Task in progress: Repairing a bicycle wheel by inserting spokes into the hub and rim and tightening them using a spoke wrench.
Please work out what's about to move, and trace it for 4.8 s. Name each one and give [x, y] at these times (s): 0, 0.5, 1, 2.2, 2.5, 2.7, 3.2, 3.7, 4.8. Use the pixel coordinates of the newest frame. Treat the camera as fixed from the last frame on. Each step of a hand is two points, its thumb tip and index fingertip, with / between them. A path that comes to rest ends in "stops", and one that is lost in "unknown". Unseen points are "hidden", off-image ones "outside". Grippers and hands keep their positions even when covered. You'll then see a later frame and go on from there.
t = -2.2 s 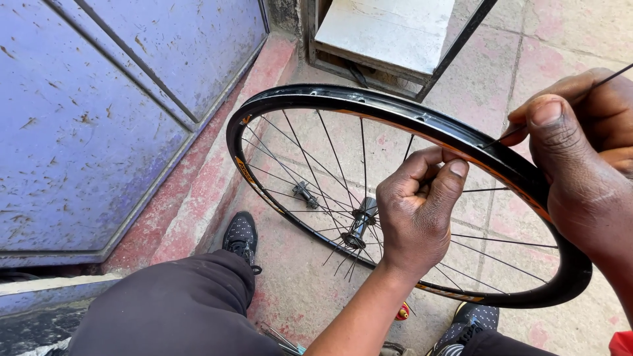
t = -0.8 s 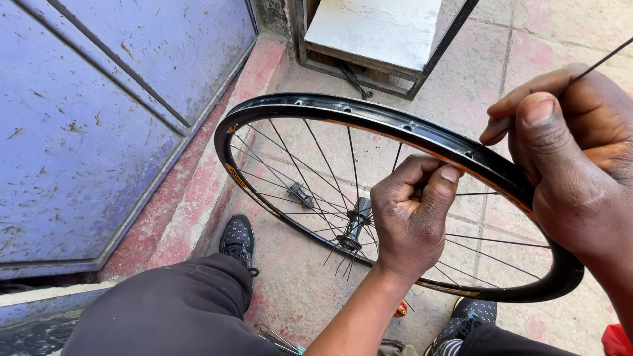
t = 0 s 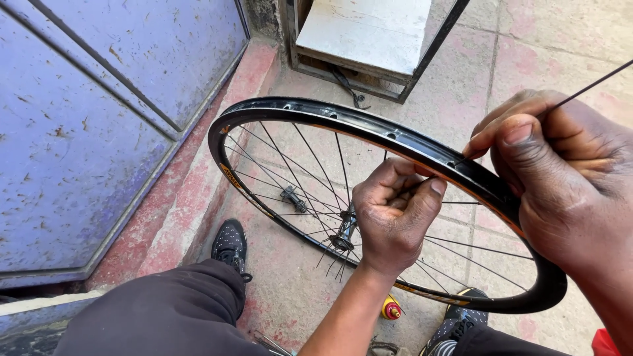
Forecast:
black bicycle wheel with orange decals: [348, 225] [349, 222] [347, 223] [350, 224] [351, 223] [351, 225] [342, 245] [355, 245] [329, 228]
single thin dark spoke: [568, 100] [566, 102] [561, 87] [565, 91] [563, 80] [559, 81] [539, 39] [503, 54] [412, 55]
left hand: [440, 187]/[437, 177] [434, 182]/[437, 178] [426, 173]/[441, 166] [435, 174]/[440, 170] [425, 174]/[440, 170] [422, 181]/[438, 165] [452, 146]/[418, 124] [448, 150]/[447, 120] [384, 109]/[389, 109]
right hand: [508, 118]/[488, 149] [513, 118]/[486, 144] [499, 118]/[488, 117] [516, 103]/[492, 119] [499, 104]/[478, 121] [496, 101]/[474, 121] [455, 112]/[448, 128] [452, 124]/[455, 144] [377, 246]/[399, 184]

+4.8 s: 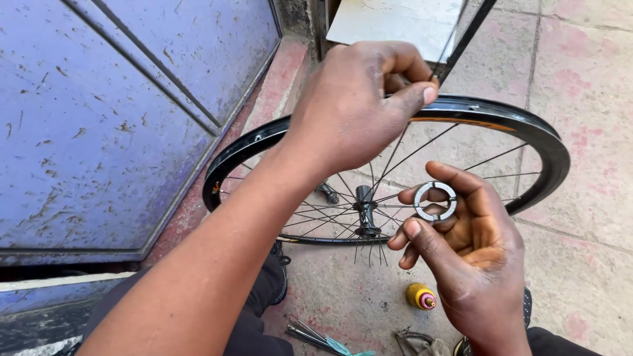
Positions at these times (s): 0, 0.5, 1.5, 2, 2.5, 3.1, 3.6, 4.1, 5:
single thin dark spoke: [450, 40] [462, 43] [460, 36] [465, 39] [475, 38] [469, 33] [457, 25] [473, 22] [456, 6]
round silver spoke wrench: [435, 201] [428, 199] [412, 142] [420, 145] [427, 149] [427, 145] [426, 142] hidden hidden
left hand: [421, 93]/[426, 94] [430, 98]/[428, 99] [424, 91]/[426, 95] [431, 95]/[432, 101] [436, 100]/[439, 103] [432, 100]/[433, 108] [420, 94]/[426, 104] [432, 100]/[433, 106] [428, 91]/[422, 100]
right hand: [412, 227]/[434, 167] [409, 216]/[426, 171] [421, 153]/[401, 119] [400, 158]/[416, 119] [436, 155]/[406, 148] [424, 152]/[415, 134] [405, 154]/[444, 155] [414, 154]/[425, 139] [424, 162]/[413, 129]

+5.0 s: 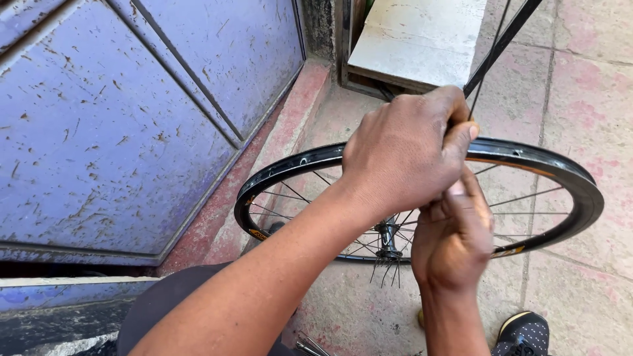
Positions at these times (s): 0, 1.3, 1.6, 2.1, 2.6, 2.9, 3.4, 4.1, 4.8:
black bicycle wheel with orange decals: [388, 233] [389, 232] [388, 232] [387, 231] [390, 233] [390, 232] [388, 231] [390, 236] [390, 254]
single thin dark spoke: [492, 54] [489, 56] [489, 58] [482, 58] [474, 59] [487, 59] [489, 56] [503, 47] outside
round silver spoke wrench: hidden [434, 215] [425, 204] [429, 198] [441, 185] [445, 192] [452, 204] [460, 221] hidden
left hand: [462, 126]/[454, 133] [465, 125]/[455, 132] [464, 126]/[454, 134] [462, 123]/[452, 135] [459, 120]/[449, 129] [464, 121]/[454, 128] [459, 122]/[457, 131] [476, 116]/[466, 120] [488, 252]/[467, 146]
right hand: [452, 189]/[441, 157] [435, 216]/[434, 199] [430, 207]/[440, 204] [443, 199]/[422, 183] [450, 186]/[432, 173] [439, 182]/[445, 158] [434, 178]/[466, 174] [460, 229]/[451, 193] [627, 102]/[589, 118]

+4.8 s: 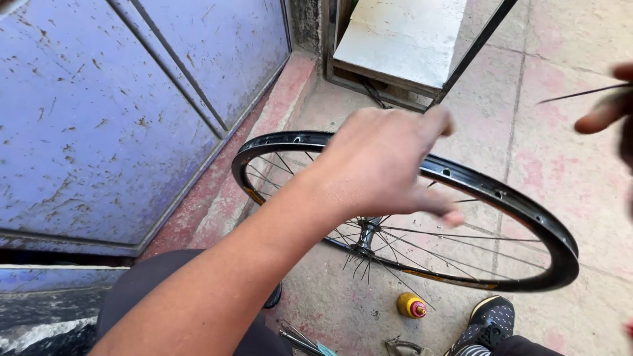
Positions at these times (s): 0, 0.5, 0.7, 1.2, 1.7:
black bicycle wheel with orange decals: [368, 231] [392, 230] [396, 224] [393, 210] [405, 199]
single thin dark spoke: [598, 90] [569, 150] [600, 201] [573, 189] [592, 180]
left hand: [456, 225]/[439, 129] [448, 182]/[436, 171] [442, 165]/[423, 143] [413, 206]/[356, 199] [389, 203]/[386, 199]
right hand: [573, 87]/[543, 102] [598, 160]/[566, 166] [538, 161]/[537, 168] [458, 155]/[513, 144] [483, 162]/[533, 162]

